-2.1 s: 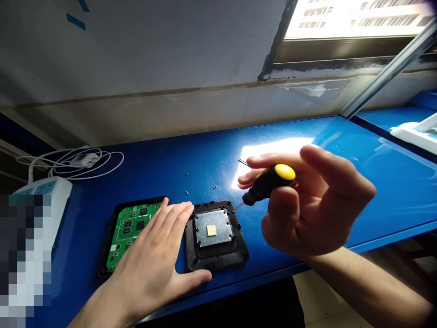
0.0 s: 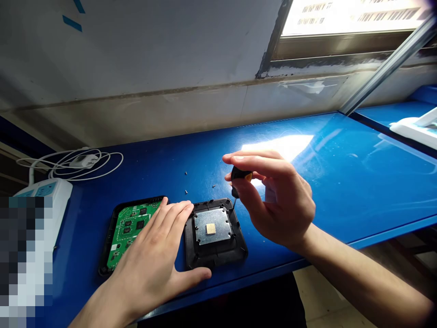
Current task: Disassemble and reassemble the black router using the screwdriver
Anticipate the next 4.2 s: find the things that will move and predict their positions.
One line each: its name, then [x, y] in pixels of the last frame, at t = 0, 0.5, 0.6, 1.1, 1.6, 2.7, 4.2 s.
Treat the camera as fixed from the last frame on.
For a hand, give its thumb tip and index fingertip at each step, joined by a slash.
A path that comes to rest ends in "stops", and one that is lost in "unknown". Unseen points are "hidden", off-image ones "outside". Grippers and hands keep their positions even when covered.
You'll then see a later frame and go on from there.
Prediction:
black and yellow screwdriver: [238, 183] [243, 180] [245, 179] [248, 160] [221, 191] [167, 216] [151, 249]
small black screw: [229, 213] [228, 207] [230, 201] [248, 195] hidden hidden hidden
left hand: [204, 265]/[192, 205] [205, 265]/[192, 205] [204, 265]/[192, 205] [204, 264]/[192, 205] [206, 265]/[193, 205] [209, 265]/[195, 218] [209, 264]/[199, 210]
right hand: [236, 180]/[230, 163] [244, 179]/[243, 162] [249, 180]/[257, 159] [252, 161]/[267, 141] [230, 191]/[238, 167] [170, 216]/[144, 219] [158, 246]/[118, 250]

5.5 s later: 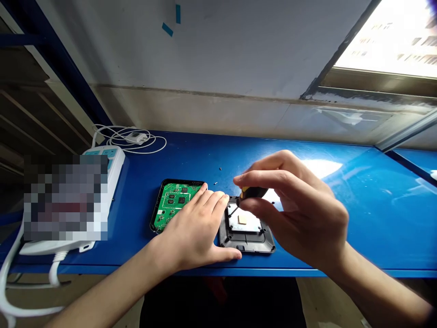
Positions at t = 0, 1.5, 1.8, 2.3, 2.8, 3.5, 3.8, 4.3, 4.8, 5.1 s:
black and yellow screwdriver: [247, 194] [247, 195] [246, 196] [242, 196] [248, 197] [244, 200] [249, 198] [251, 194] [258, 188] [299, 170]
small black screw: [229, 216] [229, 216] [230, 216] [230, 216] [230, 216] [231, 216] [230, 215] [231, 216] [231, 215] [260, 205]
right hand: [242, 195]/[236, 182] [248, 194]/[237, 171] [244, 195]/[237, 173] [250, 194]/[235, 175] [261, 194]/[248, 166] [253, 198]/[247, 175] [253, 197]/[252, 174] [263, 193]/[256, 165] [265, 188]/[277, 156] [312, 158]/[332, 131]

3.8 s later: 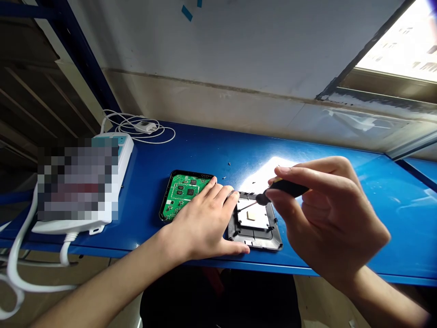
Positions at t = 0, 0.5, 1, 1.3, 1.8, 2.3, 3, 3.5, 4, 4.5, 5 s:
black and yellow screwdriver: [272, 193] [273, 189] [280, 183] [321, 170] [316, 167] [325, 169] [336, 168] [323, 170] [318, 170] [318, 170] [327, 169]
small black screw: [238, 211] [240, 212] [240, 211] [270, 204] [277, 202] [282, 205] [285, 197] [278, 201] [276, 200] [276, 196] [279, 197]
left hand: [250, 252]/[239, 195] [252, 251]/[239, 193] [251, 253]/[239, 192] [251, 254]/[240, 190] [236, 244]/[241, 199] [243, 244]/[249, 213] [233, 240]/[239, 207] [223, 239]/[231, 209] [230, 229]/[232, 201] [233, 228]/[232, 205] [257, 221]/[253, 197]
right hand: [273, 192]/[282, 167] [284, 189]/[287, 159] [285, 185]/[310, 150] [336, 158]/[364, 130] [329, 154]/[335, 145] [336, 153]/[334, 146] [350, 148]/[340, 146] [325, 152]/[323, 149] [324, 150]/[318, 150] [325, 151]/[321, 151] [337, 150]/[333, 148]

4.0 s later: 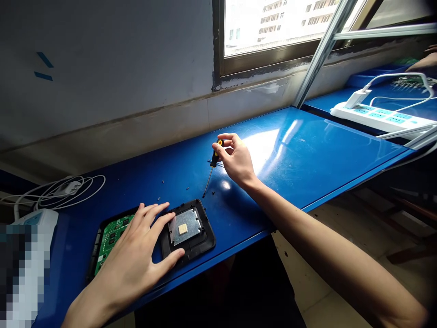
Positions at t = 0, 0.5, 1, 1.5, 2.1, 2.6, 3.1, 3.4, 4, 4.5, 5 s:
black and yellow screwdriver: [215, 158] [216, 157] [213, 156] [222, 150] [216, 168] [209, 174] stops
square metal plate with thermal pad: [185, 227] [185, 227] [185, 227] [185, 227] [185, 227] [185, 227] [185, 227] [185, 228] [178, 207] [179, 200] [175, 204]
small black screw: [203, 196] [203, 193] [197, 195] [201, 186] hidden hidden hidden hidden hidden hidden hidden
left hand: [176, 245]/[174, 216] [178, 243]/[174, 220] [186, 227]/[181, 206] [199, 188]/[198, 189] [174, 216]/[174, 205] [179, 248]/[176, 219] [181, 250]/[179, 214] [184, 254]/[178, 213] [185, 263]/[173, 209] [178, 209]/[175, 184] [171, 210]/[162, 193]
right hand: [211, 140]/[217, 139] [213, 140]/[220, 138] [212, 139]/[219, 134] [226, 132]/[232, 126] [208, 169]/[206, 163] [182, 187]/[182, 179] [191, 246]/[189, 210] [193, 241]/[190, 214] [187, 219]/[181, 190] [186, 210]/[182, 180] [185, 214]/[179, 184]

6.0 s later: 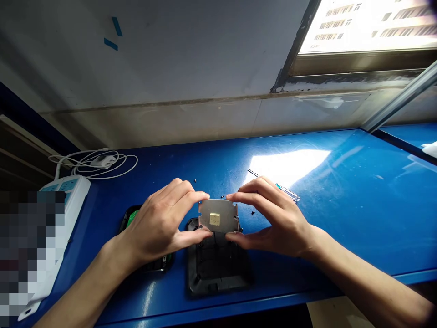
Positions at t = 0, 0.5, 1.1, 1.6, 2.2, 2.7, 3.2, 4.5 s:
square metal plate with thermal pad: [218, 216] [221, 238] [219, 232] [213, 233] [207, 232] [210, 211] [210, 206] [215, 238]
left hand: [207, 218]/[208, 201] [235, 238]/[224, 209] [231, 232]/[218, 209] [229, 238]/[223, 203] [226, 245]/[221, 203] [215, 231]/[210, 190] [205, 214]/[203, 188] [221, 232]/[220, 212]
right hand: [227, 233]/[230, 199] [216, 255]/[218, 217] [215, 273]/[219, 196] [216, 232]/[217, 205] [218, 239]/[219, 209] [228, 220]/[225, 195] [231, 212]/[227, 191] [218, 248]/[218, 213]

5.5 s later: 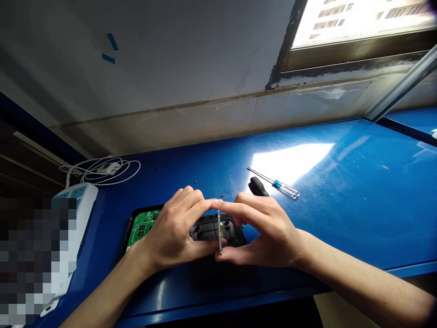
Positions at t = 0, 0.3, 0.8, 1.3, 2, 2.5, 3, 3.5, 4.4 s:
black and yellow screwdriver: [259, 189] [259, 189] [259, 189] [259, 189] [259, 189] [259, 189] [259, 189] [264, 196] [269, 169]
square metal plate with thermal pad: [220, 231] [214, 227] [213, 227] [215, 210] [214, 216] [218, 243] stops
left hand: [225, 232]/[220, 209] [223, 229]/[217, 200] [227, 241]/[219, 198] [205, 221]/[208, 192] [207, 226]/[209, 202] [211, 252]/[210, 231] [212, 256]/[207, 235] [214, 256]/[212, 235] [215, 255]/[215, 232]
right hand: [216, 257]/[213, 206] [220, 264]/[217, 188] [217, 238]/[216, 200] [226, 225]/[225, 191] [224, 237]/[221, 196] [243, 177]/[243, 164] [241, 179]/[240, 170] [252, 185]/[260, 179] [270, 164]/[276, 135]

